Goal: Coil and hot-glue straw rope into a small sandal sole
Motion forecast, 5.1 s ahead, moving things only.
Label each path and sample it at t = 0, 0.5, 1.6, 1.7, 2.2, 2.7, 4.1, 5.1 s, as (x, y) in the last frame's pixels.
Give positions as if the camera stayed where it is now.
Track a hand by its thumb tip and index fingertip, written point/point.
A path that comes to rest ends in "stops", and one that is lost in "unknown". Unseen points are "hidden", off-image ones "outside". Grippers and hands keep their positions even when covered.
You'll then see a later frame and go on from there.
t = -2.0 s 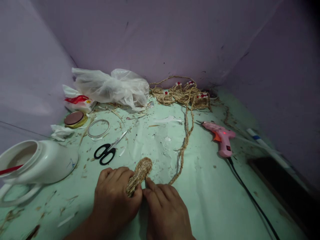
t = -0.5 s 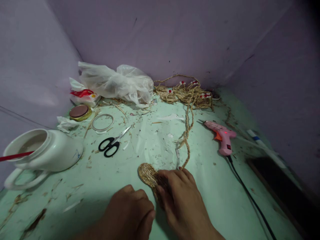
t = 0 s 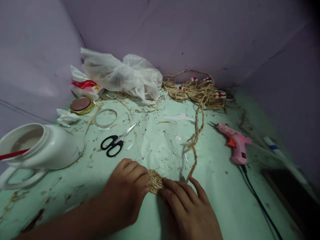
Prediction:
coiled straw rope sandal sole: (155, 182) (156, 185) (156, 186) (161, 188) (169, 191) (168, 193) (152, 169) (153, 174)
pink hot glue gun: (235, 139) (235, 139) (235, 139) (235, 139) (235, 139) (235, 139) (237, 139) (213, 176)
left hand: (147, 185)/(152, 186) (142, 191)/(154, 184) (151, 190)/(155, 184) (156, 195)/(160, 181) (157, 194)/(163, 184) (157, 194)/(164, 182) (145, 173)/(142, 171) (146, 174)/(146, 176)
right hand: (165, 198)/(158, 190) (174, 199)/(160, 186) (176, 207)/(163, 187) (178, 206)/(169, 184) (217, 196)/(220, 182) (208, 194)/(207, 189) (240, 151)/(244, 153) (208, 198)/(203, 185)

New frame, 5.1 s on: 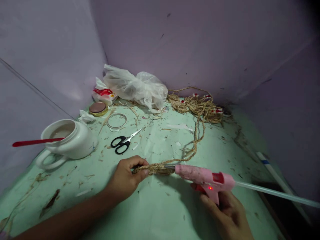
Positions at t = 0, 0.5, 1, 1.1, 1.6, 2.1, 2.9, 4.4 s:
pink hot glue gun: (206, 180) (194, 181) (193, 180) (193, 180) (198, 181) (205, 183) (214, 185) (213, 187)
right hand: (200, 196)/(196, 186) (192, 195)/(191, 192) (191, 195)/(190, 190) (191, 195)/(190, 189) (196, 195)/(194, 190) (202, 195)/(199, 193) (207, 198)/(203, 193) (211, 197)/(201, 196)

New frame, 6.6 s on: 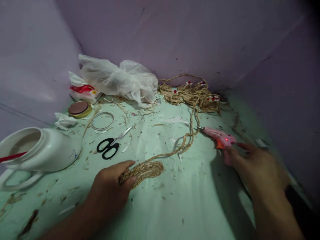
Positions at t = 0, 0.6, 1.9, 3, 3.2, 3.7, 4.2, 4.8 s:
coiled straw rope sandal sole: (142, 172) (141, 172) (152, 183) (152, 183) (153, 183) (155, 183) (160, 183) (160, 183)
left hand: (133, 174)/(135, 165) (135, 186)/(133, 171) (141, 186)/(147, 178) (141, 183)/(148, 178) (142, 183)/(148, 178) (143, 182)/(150, 177) (151, 183)/(159, 177) (150, 191)/(163, 190)
right hand: (226, 142)/(229, 146) (165, 158)/(152, 149) (180, 166)/(182, 177) (177, 172)/(169, 173) (178, 178)/(168, 176) (179, 180)/(173, 184) (181, 180)/(174, 184) (182, 183)/(175, 187)

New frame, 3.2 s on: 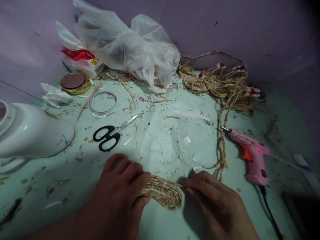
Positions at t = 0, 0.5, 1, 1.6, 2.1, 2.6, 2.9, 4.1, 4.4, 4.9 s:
coiled straw rope sandal sole: (158, 191) (160, 191) (167, 193) (167, 191) (168, 192) (160, 192) (162, 192) (165, 191) (165, 191) (158, 192)
left hand: (144, 188)/(153, 183) (147, 188)/(155, 182) (156, 192)/(168, 185) (153, 199)/(169, 198) (155, 199)/(169, 197) (148, 186)/(157, 183) (154, 190)/(158, 187) (153, 192)/(159, 184) (155, 191)/(159, 183) (152, 195)/(156, 191)
right hand: (191, 189)/(178, 184) (191, 192)/(182, 194) (194, 192)/(184, 195) (195, 198)/(186, 200) (186, 209)/(186, 205) (180, 209)/(182, 201) (181, 208)/(183, 199) (182, 202)/(187, 196) (183, 203)/(182, 202) (182, 210)/(168, 195)

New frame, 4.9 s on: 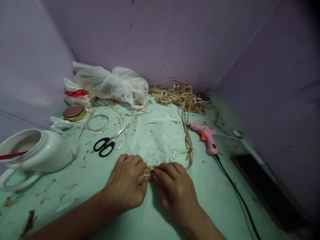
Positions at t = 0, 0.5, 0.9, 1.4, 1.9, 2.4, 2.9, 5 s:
right hand: (162, 177)/(152, 171) (160, 191)/(149, 176) (157, 202)/(142, 194) (156, 190)/(142, 175) (159, 177)/(150, 173) (148, 176)/(142, 177) (149, 177)/(143, 177) (143, 176)/(141, 175)

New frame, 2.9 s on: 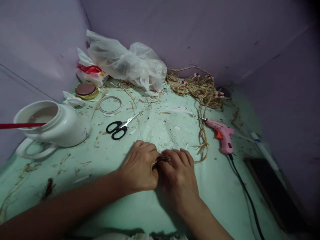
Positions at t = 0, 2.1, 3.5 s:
right hand: (162, 165)/(155, 164) (154, 163)/(151, 161) (160, 169)/(155, 168)

